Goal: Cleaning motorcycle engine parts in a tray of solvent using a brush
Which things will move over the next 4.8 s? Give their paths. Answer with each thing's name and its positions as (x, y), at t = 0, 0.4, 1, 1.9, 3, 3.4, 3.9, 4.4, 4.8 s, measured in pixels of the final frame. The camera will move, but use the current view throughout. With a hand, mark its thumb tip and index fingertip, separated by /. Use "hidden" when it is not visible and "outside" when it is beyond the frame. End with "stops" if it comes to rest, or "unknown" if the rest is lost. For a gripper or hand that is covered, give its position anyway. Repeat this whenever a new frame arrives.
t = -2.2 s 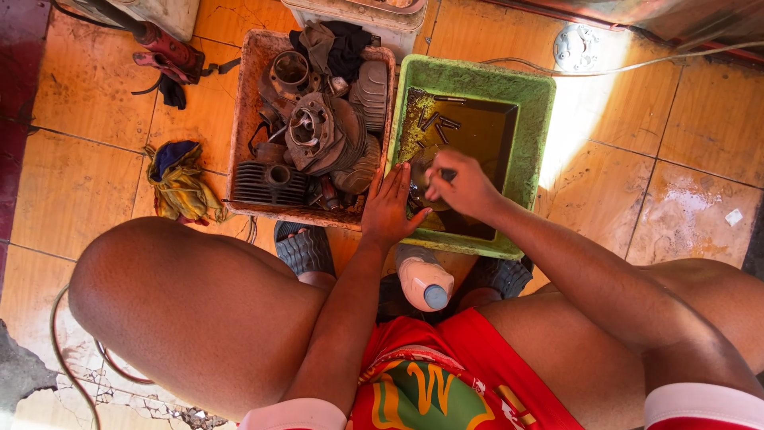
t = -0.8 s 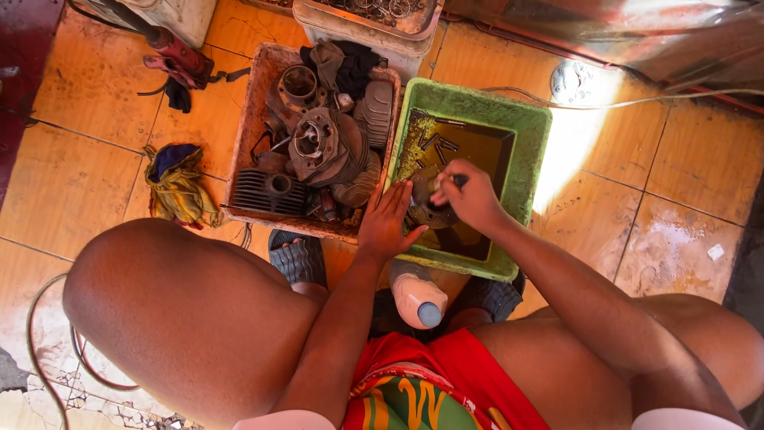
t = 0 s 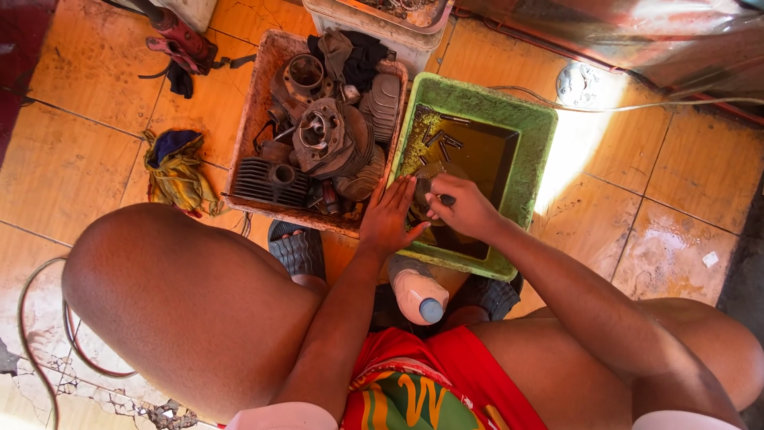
black-handled cleaning brush: (436, 197) (448, 185) (447, 211) (454, 206) (439, 169) (427, 219) (426, 173) (399, 180) (406, 197)
left hand: (429, 223)/(415, 177) (430, 222)/(416, 177) (422, 224)/(427, 183) (418, 213)/(417, 194) (418, 190)/(404, 195) (417, 212)/(425, 185) (423, 223)/(426, 219) (366, 166)/(370, 168) (395, 158)/(411, 156)
right hand: (428, 198)/(433, 204) (443, 178)/(445, 188) (440, 212)/(444, 218) (454, 210)/(452, 213) (435, 164)/(445, 174) (422, 219)/(431, 223) (419, 163)/(424, 170) (399, 173)/(403, 178) (401, 192)/(401, 188)

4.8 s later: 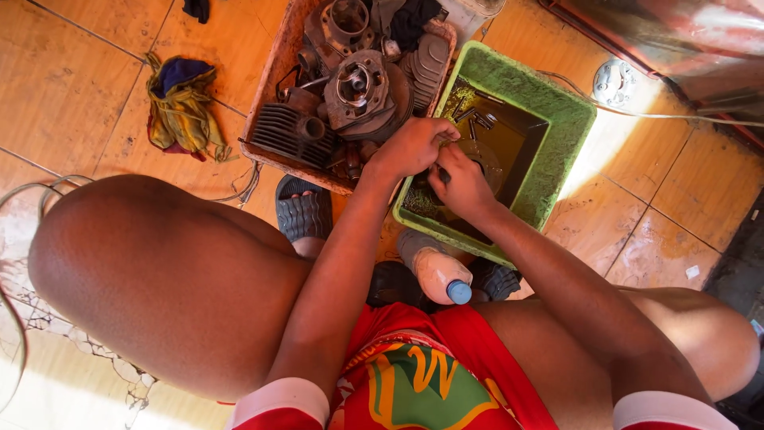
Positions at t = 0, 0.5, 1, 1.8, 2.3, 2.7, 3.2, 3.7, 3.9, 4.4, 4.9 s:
black-handled cleaning brush: (439, 174) (439, 215) (440, 227) (454, 194) (444, 206) (446, 209) (444, 195) (442, 209) (445, 218) (449, 177) (439, 184)
left hand: (441, 133)/(457, 133) (466, 149)/(467, 161) (443, 166)/(455, 147) (439, 160)/(434, 154) (439, 159)/(434, 154) (441, 160)/(437, 152) (438, 157)/(436, 150) (443, 161)/(441, 148) (444, 162)/(441, 148) (415, 159)/(428, 148) (408, 153)/(425, 148)
right hand: (435, 168)/(436, 165) (434, 214)/(436, 211) (438, 230)/(440, 226) (443, 189)/(448, 193) (438, 205)/(443, 206) (441, 210)/(449, 213) (436, 196)/(440, 203) (436, 211)/(441, 212) (434, 215)/(441, 219) (445, 174)/(448, 180) (433, 182)/(439, 186)

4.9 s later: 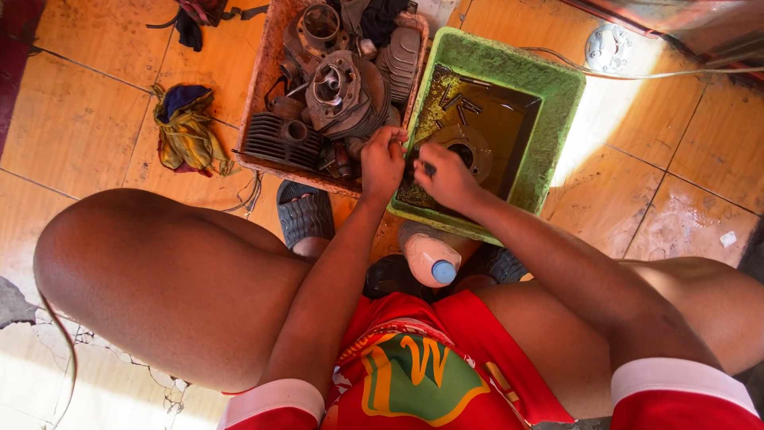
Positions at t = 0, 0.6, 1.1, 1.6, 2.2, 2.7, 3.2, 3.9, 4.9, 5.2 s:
black-handled cleaning brush: (423, 167) (498, 156) (486, 180) (473, 146) (477, 176) (504, 128) (503, 126) (509, 124) (501, 121) (503, 120)
left hand: (390, 141)/(405, 134) (445, 174)/(443, 138) (444, 176)/(441, 139) (428, 166)/(433, 137) (436, 168)/(436, 139) (434, 171)/(435, 141) (440, 174)/(436, 140) stops
right hand: (417, 167)/(422, 169) (490, 156)/(494, 161) (477, 174)/(480, 185) (466, 139)/(464, 142) (480, 170)/(479, 178) (507, 117)/(506, 127) (513, 113)/(506, 124) (509, 110)/(507, 118) (501, 105)/(499, 117) (501, 103)/(499, 118)

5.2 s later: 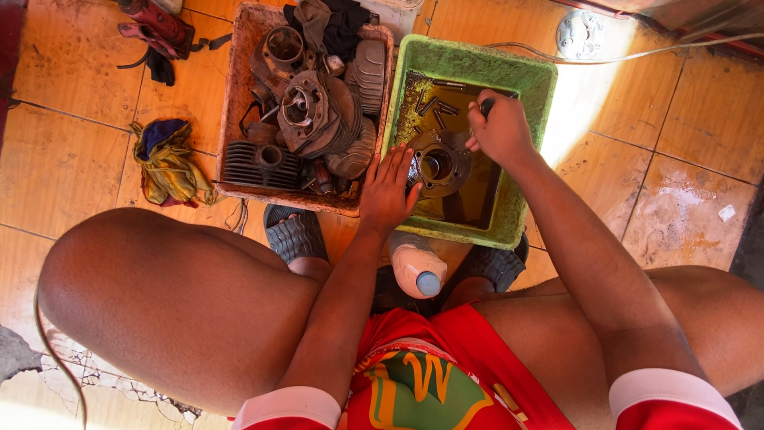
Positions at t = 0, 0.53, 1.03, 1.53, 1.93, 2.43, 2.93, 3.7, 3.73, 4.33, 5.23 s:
black-handled cleaning brush: (475, 124) (476, 122) (481, 115) (486, 116) (490, 116) (484, 113) (472, 104) (443, 136) (434, 150) (443, 149) (442, 148)
right hand: (470, 107)/(471, 122) (478, 104)/(472, 118) (489, 95)/(483, 107) (488, 97)/(483, 115) (494, 102)/(485, 115) (484, 96)/(472, 118) (482, 85)/(470, 100) (435, 121)/(438, 127) (424, 134)/(429, 140) (440, 140)/(440, 151) (440, 134)/(442, 146)

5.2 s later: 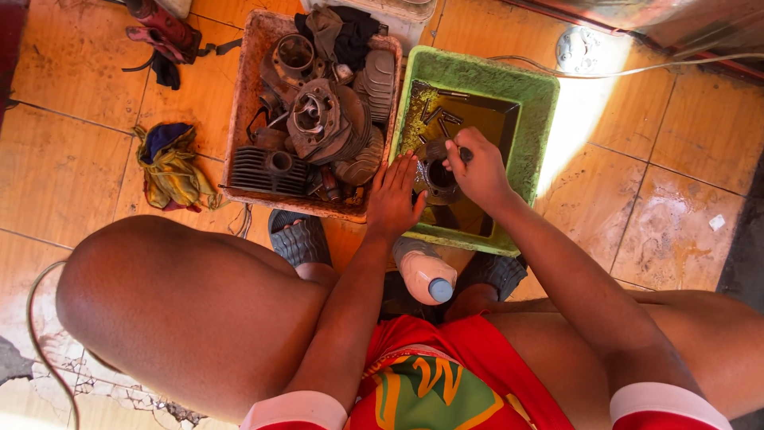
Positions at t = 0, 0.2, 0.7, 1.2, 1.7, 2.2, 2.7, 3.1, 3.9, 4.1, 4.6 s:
black-handled cleaning brush: (452, 155) (442, 165) (443, 171) (486, 170) (461, 162) (448, 159) (453, 153) (452, 151) (448, 151) (440, 166) (451, 181)
right hand: (451, 142)/(453, 154) (437, 154)/(437, 165) (434, 163)/(438, 173) (487, 156)/(484, 166) (454, 152)/(458, 161) (450, 146)/(445, 152) (446, 138)/(445, 148) (448, 138)/(449, 151) (448, 137)/(452, 149) (435, 157)/(435, 168) (450, 173)/(450, 185)

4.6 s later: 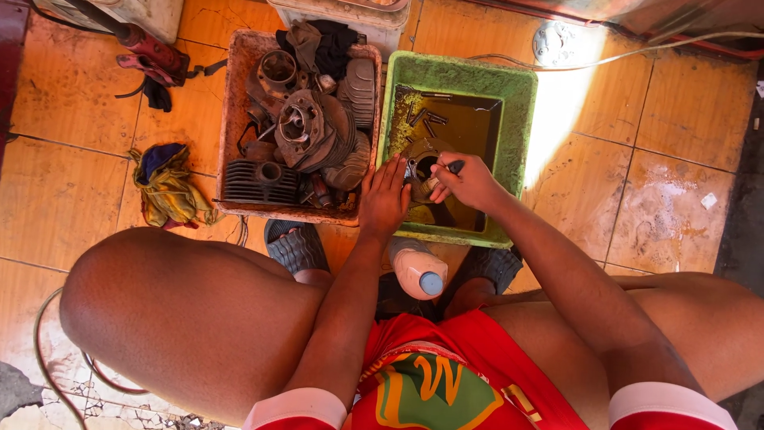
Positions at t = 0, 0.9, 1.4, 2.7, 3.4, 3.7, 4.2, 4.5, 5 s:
black-handled cleaning brush: (437, 178) (434, 164) (430, 157) (463, 125) (461, 132) (464, 155) (454, 189) (465, 184) (465, 188)
left hand: (407, 184)/(404, 158) (403, 184)/(399, 159) (408, 185)/(399, 154) (430, 192)/(413, 149) stops
right hand: (435, 169)/(436, 182) (435, 148)/(433, 154) (430, 154)/(428, 161) (458, 129)/(457, 125) (457, 131)/(455, 134) (465, 152)/(468, 158) (459, 212)/(464, 208) (467, 202)/(473, 200) (464, 198)/(471, 199)

